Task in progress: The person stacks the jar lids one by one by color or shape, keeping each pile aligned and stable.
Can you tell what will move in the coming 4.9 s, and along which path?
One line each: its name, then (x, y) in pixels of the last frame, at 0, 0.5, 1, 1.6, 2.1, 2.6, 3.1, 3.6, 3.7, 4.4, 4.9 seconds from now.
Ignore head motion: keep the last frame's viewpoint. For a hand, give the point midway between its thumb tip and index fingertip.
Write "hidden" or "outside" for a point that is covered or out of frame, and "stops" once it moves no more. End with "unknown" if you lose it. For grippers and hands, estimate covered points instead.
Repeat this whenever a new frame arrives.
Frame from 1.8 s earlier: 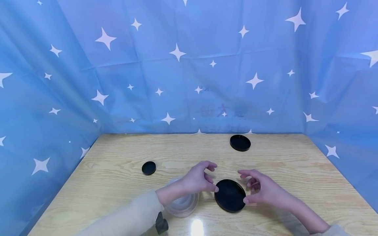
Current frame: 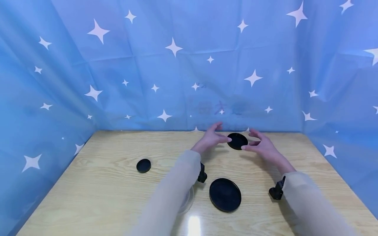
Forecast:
medium black jar lid: (237, 141) (237, 141) (237, 141) (237, 143) (237, 145) (237, 145) (235, 145) (235, 144) (235, 145) (231, 155) (229, 168)
left hand: (232, 130) (233, 135) (233, 138) (236, 143) (236, 144) (236, 144) (234, 144) (233, 143) (234, 144) (229, 154) (226, 169)
right hand: (251, 137) (250, 139) (249, 141) (248, 144) (247, 145) (247, 145) (245, 145) (245, 145) (246, 146) (243, 156) (241, 169)

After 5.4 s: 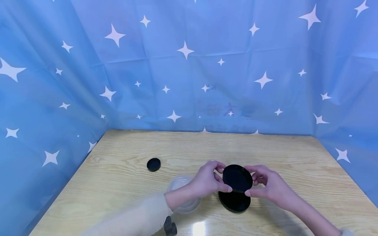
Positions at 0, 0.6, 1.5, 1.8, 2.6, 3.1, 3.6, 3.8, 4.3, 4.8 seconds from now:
medium black jar lid: (237, 178) (237, 186) (235, 191) (235, 192) (234, 194) (234, 194) (234, 194) (234, 194) (234, 194) hidden
left hand: (234, 179) (233, 187) (232, 192) (231, 192) (230, 186) (206, 166) (164, 150) (153, 148) (141, 151) (143, 155)
right hand: (250, 179) (248, 187) (247, 193) (246, 194) (247, 188) (236, 165) (205, 148) (198, 141) (183, 143) (171, 152)

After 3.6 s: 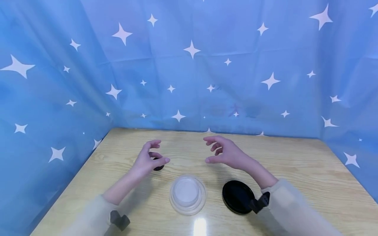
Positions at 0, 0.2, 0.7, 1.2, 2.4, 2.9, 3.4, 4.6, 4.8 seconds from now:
left hand: (169, 150) (157, 147) (145, 150) (147, 154) (155, 161) (158, 164) (160, 165) stops
right hand: (210, 148) (203, 141) (188, 143) (175, 151) (171, 160) stops

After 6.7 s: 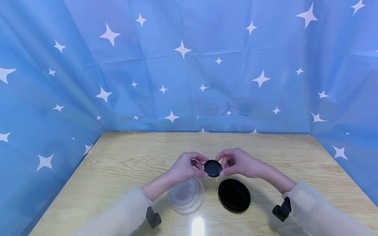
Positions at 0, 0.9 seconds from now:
small black jar lid: (213, 168) (235, 188)
left hand: (212, 169) (235, 191)
right hand: (222, 168) (245, 190)

